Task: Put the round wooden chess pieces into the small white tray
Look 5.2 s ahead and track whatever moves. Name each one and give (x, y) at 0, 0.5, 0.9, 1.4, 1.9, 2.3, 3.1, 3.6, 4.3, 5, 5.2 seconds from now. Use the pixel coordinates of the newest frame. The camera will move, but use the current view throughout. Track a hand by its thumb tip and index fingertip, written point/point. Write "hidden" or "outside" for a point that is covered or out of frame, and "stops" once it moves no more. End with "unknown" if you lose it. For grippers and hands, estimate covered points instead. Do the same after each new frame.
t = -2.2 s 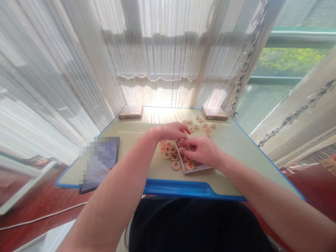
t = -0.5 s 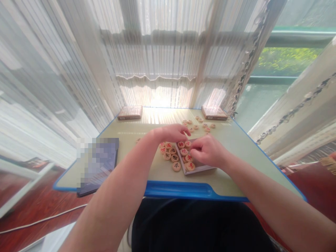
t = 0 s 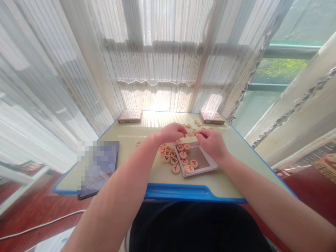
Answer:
round wooden chess piece with red character: (194, 163) (193, 164) (194, 162) (185, 161) hidden hidden hidden hidden hidden hidden hidden
round wooden chess piece with red character: hidden hidden hidden hidden hidden hidden hidden (178, 140) (174, 134) (193, 133) (194, 134)
left hand: (181, 135)/(187, 133) (177, 129)/(180, 131) (177, 130)/(180, 133) (178, 130)/(181, 132) (174, 122)/(175, 114) (179, 123)/(171, 113) (177, 126)/(176, 118) (178, 139)/(180, 140) (175, 135)/(178, 134) (202, 132)/(195, 133) (201, 133)/(197, 134)
right hand: (198, 135)/(194, 137) (197, 159)/(194, 160) (198, 163)/(194, 164) (185, 162)/(183, 158) (201, 129)/(200, 127) (209, 124)/(204, 125) (206, 131)/(203, 130) (205, 132)/(201, 132) (206, 130)/(203, 130) (198, 139)/(195, 132) (197, 138)/(195, 132)

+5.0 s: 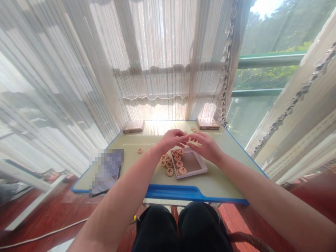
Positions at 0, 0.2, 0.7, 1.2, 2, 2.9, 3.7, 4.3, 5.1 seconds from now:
round wooden chess piece with red character: (186, 139) (186, 141) (189, 158) (186, 160) (183, 160) stops
round wooden chess piece with red character: hidden hidden hidden hidden (199, 137) (202, 136) (191, 155) (188, 156) (187, 153)
left hand: (191, 138)/(187, 139) (190, 139)/(188, 140) (178, 133)/(175, 138) (177, 135)/(174, 141) (173, 135)/(170, 133) (175, 139)/(168, 139) (178, 143)/(169, 140) stops
right hand: (189, 144)/(187, 138) (189, 144)/(186, 138) (191, 160)/(189, 158) (189, 161)/(189, 159) (198, 138)/(196, 137) (200, 137)/(201, 136) (194, 157)/(191, 156) (192, 157)/(188, 156) (189, 157)/(188, 156)

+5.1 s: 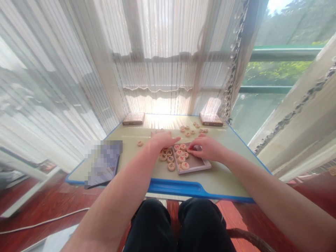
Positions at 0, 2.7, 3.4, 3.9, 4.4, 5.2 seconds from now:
left hand: (181, 138)/(170, 133) (161, 145)/(160, 145) (203, 157)/(199, 159) (195, 159)/(194, 160) (185, 160)/(185, 155) (196, 168)/(195, 170)
right hand: (191, 152)/(190, 151) (202, 131)/(200, 134) (205, 164)/(199, 152) (199, 164)/(194, 155) (201, 163)/(197, 164) (209, 164)/(204, 165)

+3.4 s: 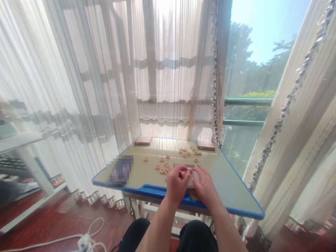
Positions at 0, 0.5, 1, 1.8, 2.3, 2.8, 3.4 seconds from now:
left hand: (189, 169)/(187, 172) (184, 172)/(184, 173) (177, 174)/(177, 169) (186, 181)/(185, 184) (182, 180)/(181, 182) (180, 180)/(179, 183) (176, 182)/(178, 179)
right hand: (194, 179)/(191, 170) (187, 177)/(185, 170) (189, 177)/(186, 178) (196, 179)/(193, 179) (193, 179)/(190, 182) stops

